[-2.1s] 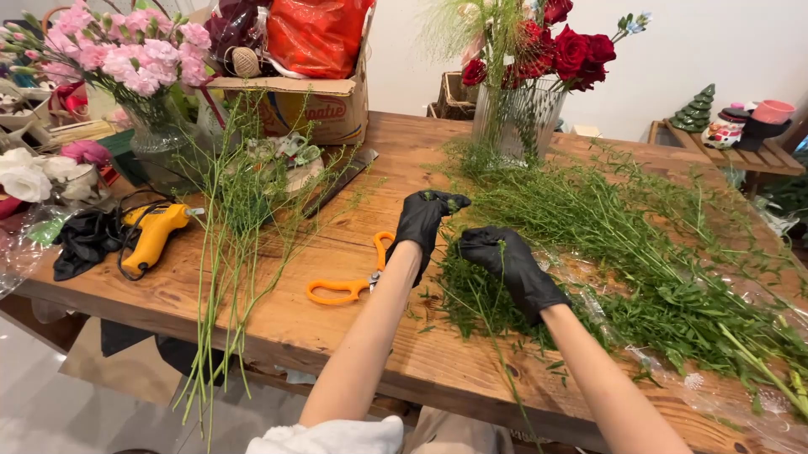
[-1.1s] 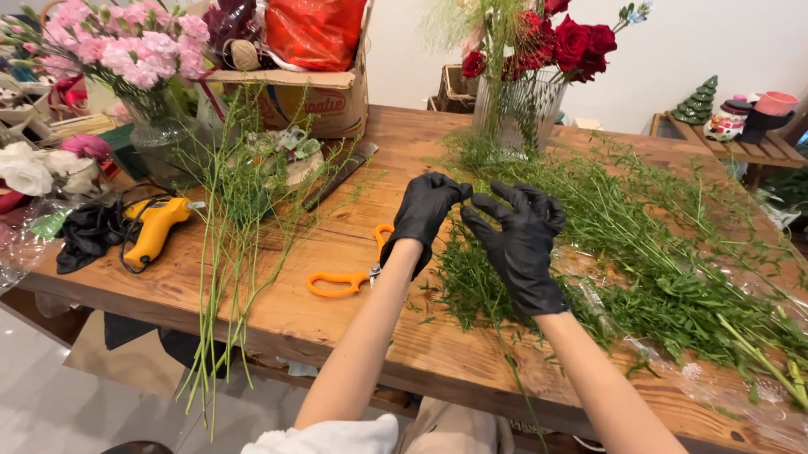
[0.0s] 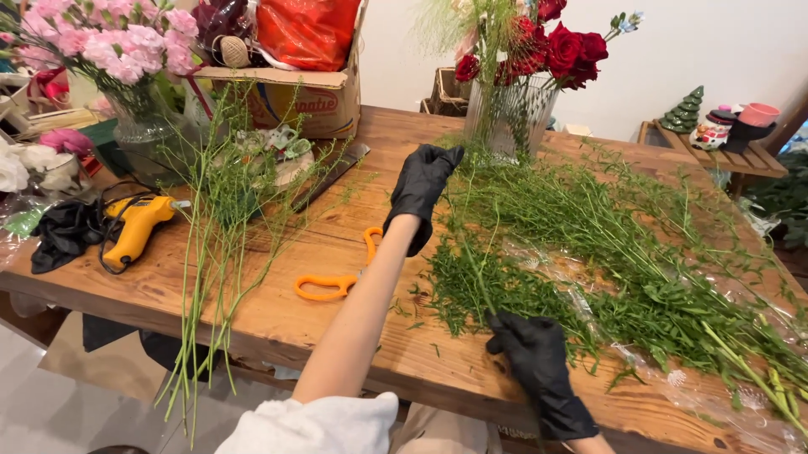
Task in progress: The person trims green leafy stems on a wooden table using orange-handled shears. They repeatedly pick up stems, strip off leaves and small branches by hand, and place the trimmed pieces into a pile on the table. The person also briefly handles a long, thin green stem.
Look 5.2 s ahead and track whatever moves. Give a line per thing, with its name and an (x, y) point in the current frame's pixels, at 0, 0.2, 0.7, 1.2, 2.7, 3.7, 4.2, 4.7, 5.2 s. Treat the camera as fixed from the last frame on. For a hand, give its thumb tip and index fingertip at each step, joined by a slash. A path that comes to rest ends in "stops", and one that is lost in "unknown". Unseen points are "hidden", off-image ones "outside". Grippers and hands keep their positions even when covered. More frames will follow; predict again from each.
thin branching green stem: (473, 259) (482, 251) (515, 255) (509, 260) (524, 253) (515, 269) (531, 251) (522, 254) (530, 251)
left hand: (456, 153)/(445, 165) (448, 170)/(418, 158) (430, 204)/(436, 204) (473, 224)/(481, 234) (478, 244)/(467, 225) (487, 227)/(484, 222) (476, 251)/(476, 235) (504, 251)/(521, 253) (533, 247)/(521, 267)
right hand: (492, 323)/(485, 316) (521, 314)/(516, 301) (583, 319)/(575, 298) (589, 320)/(573, 304) (581, 328)/(571, 313) (567, 344)/(562, 322) (596, 333)/(576, 319) (583, 328)/(560, 328) (571, 320)/(564, 308)

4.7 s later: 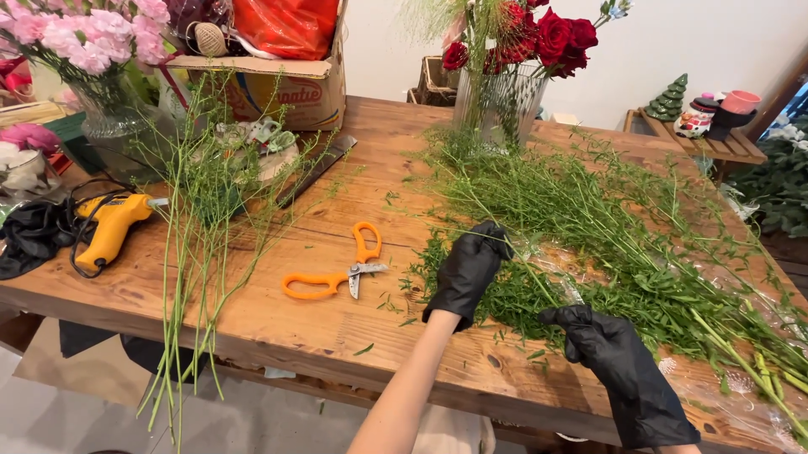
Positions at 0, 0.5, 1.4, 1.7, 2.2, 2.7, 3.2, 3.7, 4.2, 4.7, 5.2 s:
thin branching green stem: (510, 245) (519, 241) (506, 250) (538, 240) (525, 246) (556, 241) (555, 226) (467, 98) (181, 267) (187, 274) (181, 286)
left hand: (492, 242)/(509, 244) (522, 238)/(509, 258) (500, 242)/(507, 245) (459, 253)/(469, 240) (527, 255)/(529, 278) (445, 237)/(411, 179) (452, 245)/(459, 251) (446, 302)/(454, 295) (182, 299)/(194, 300) (217, 271)/(197, 261) (361, 333)/(347, 308)
right hand: (572, 318)/(548, 318) (559, 310)/(552, 298) (534, 315)/(536, 297) (563, 305)/(544, 297) (560, 315)/(552, 302) (596, 332)/(591, 311) (590, 330)/(585, 307) (453, 174)/(443, 160) (553, 305)/(548, 286) (673, 330)/(668, 314) (442, 328)/(427, 302)

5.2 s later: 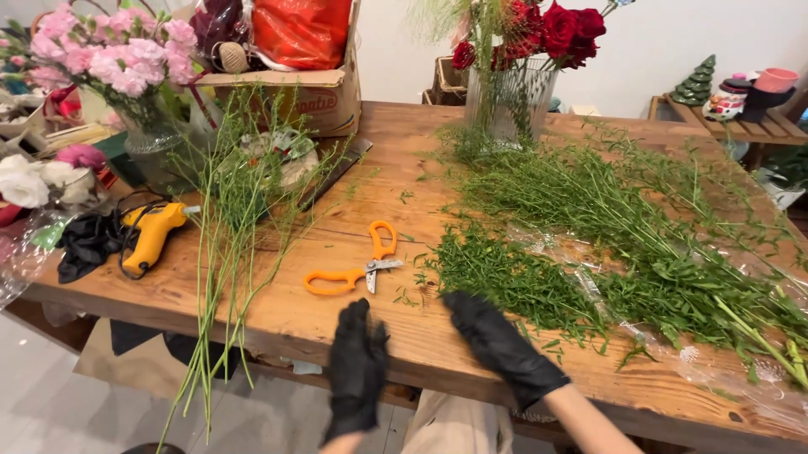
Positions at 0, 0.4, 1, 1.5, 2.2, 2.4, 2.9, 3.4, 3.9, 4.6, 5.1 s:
long leafy green stem: hidden hidden (721, 237) (765, 171) (694, 181) (633, 222) (574, 239) (537, 285) (520, 266) (513, 271) (492, 286)
left hand: (379, 325)/(365, 302) (470, 257)/(443, 235) (458, 267)/(453, 246) (462, 269)/(457, 249) (458, 240)/(460, 238) (476, 226)/(481, 218) (487, 196)/(476, 155) (449, 170)/(461, 167) (438, 179)/(447, 179) (391, 202)/(411, 200) (397, 209)/(385, 197)
right hand: (455, 319)/(441, 295) (586, 302)/(577, 293) (769, 290)/(767, 284) outside (785, 279)/(766, 279) (740, 276)/(713, 291) (676, 310)/(671, 297) (631, 343)/(645, 311) (437, 210)/(432, 206) (466, 253)/(464, 244) (460, 284)/(451, 261)

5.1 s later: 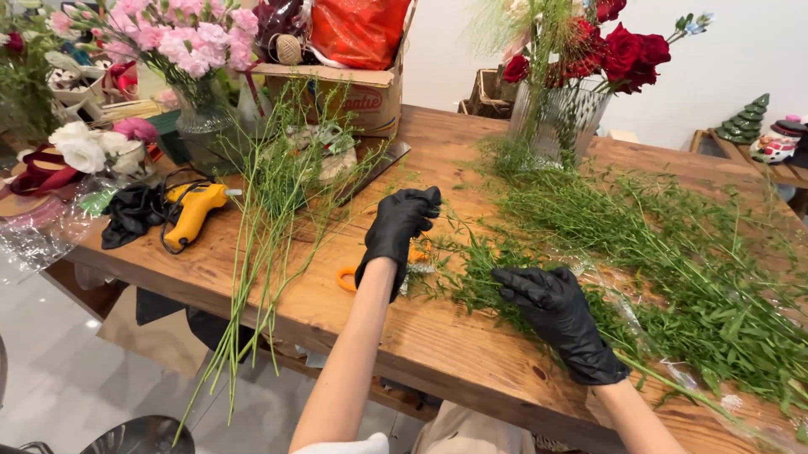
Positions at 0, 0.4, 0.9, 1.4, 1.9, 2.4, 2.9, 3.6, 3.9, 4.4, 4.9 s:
long leafy green stem: (537, 303) (533, 289) (518, 271) (518, 264) (526, 279) (530, 285) (543, 290) (536, 279) (534, 272) (537, 276) (544, 282)
left hand: (445, 212)/(433, 199) (435, 187)/(424, 188) (408, 199)/(410, 192) (426, 190)/(413, 188) (419, 175)/(419, 181) (479, 231)/(477, 187) (469, 188)/(462, 174) (448, 207)/(449, 204) (439, 223)/(429, 208) (453, 222)/(464, 209) (447, 219)/(447, 224)
right hand: (503, 297)/(497, 272) (500, 214)/(495, 202) (437, 206)/(429, 201) (438, 207)/(428, 223) (468, 208)/(459, 210) (463, 233)/(467, 236) (491, 259)/(489, 246) (515, 243)/(501, 228) (473, 220)/(467, 205) (484, 237)/(483, 228) (491, 252)/(516, 260)

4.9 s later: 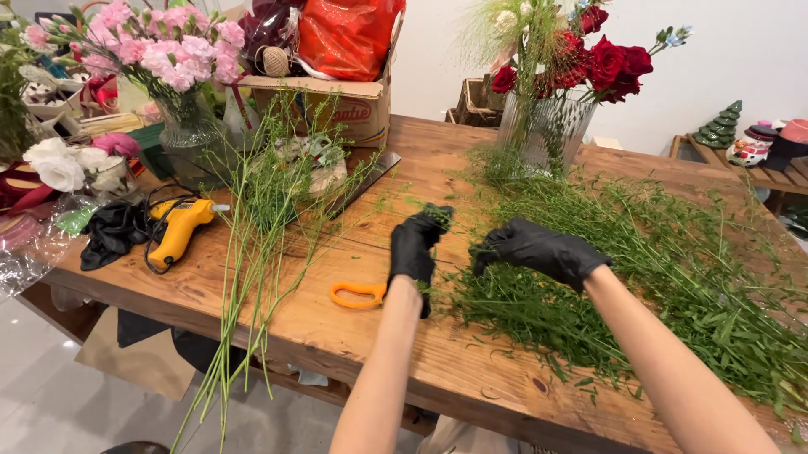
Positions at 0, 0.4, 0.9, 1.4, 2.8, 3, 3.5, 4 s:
long leafy green stem: (537, 284) (539, 284) (547, 285) (549, 289) (561, 250) (564, 242) (628, 247) (589, 260)
left hand: (437, 225)/(439, 230) (436, 210)/(443, 208) (444, 206)/(462, 200) (489, 214)/(483, 204) (499, 194)/(508, 201) (509, 187)/(504, 199) (506, 236)/(522, 244) (580, 237)/(568, 239)
right hand: (484, 255)/(509, 263) (528, 239)/(516, 223) (515, 187)/(499, 206) (490, 245)/(493, 242) (582, 277)/(580, 260) (589, 267)/(579, 250) (667, 271)/(649, 268) (603, 276)/(588, 278)

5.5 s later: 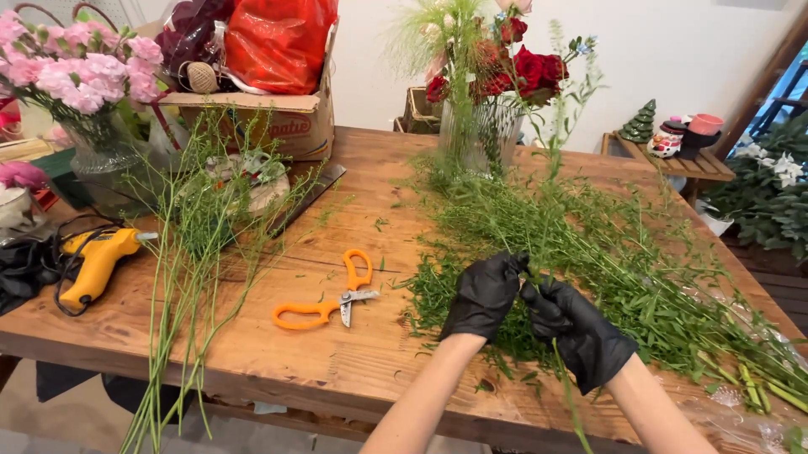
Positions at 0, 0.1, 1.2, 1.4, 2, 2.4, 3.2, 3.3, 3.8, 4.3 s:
long leafy green stem: (537, 259) (536, 258) (546, 277) (548, 282) (536, 284) (553, 287) (561, 278) (559, 279) (570, 289) (577, 285)
left hand: (516, 268)/(518, 263) (496, 253)/(504, 249) (473, 257)/(497, 258) (503, 275)/(509, 254) (511, 265)/(515, 266) (512, 289)/(507, 297) (428, 237)/(422, 256) (455, 231)/(432, 210) (419, 227)/(416, 207) (478, 234)/(458, 208)
right hand: (534, 285)/(526, 290) (539, 286)/(535, 296) (543, 308)/(556, 314) (549, 314)/(559, 315) (548, 308)/(530, 318) (562, 297)/(550, 324) (578, 304)/(560, 330) (573, 305)/(566, 351) (592, 319)/(583, 352) (605, 316)/(592, 348)

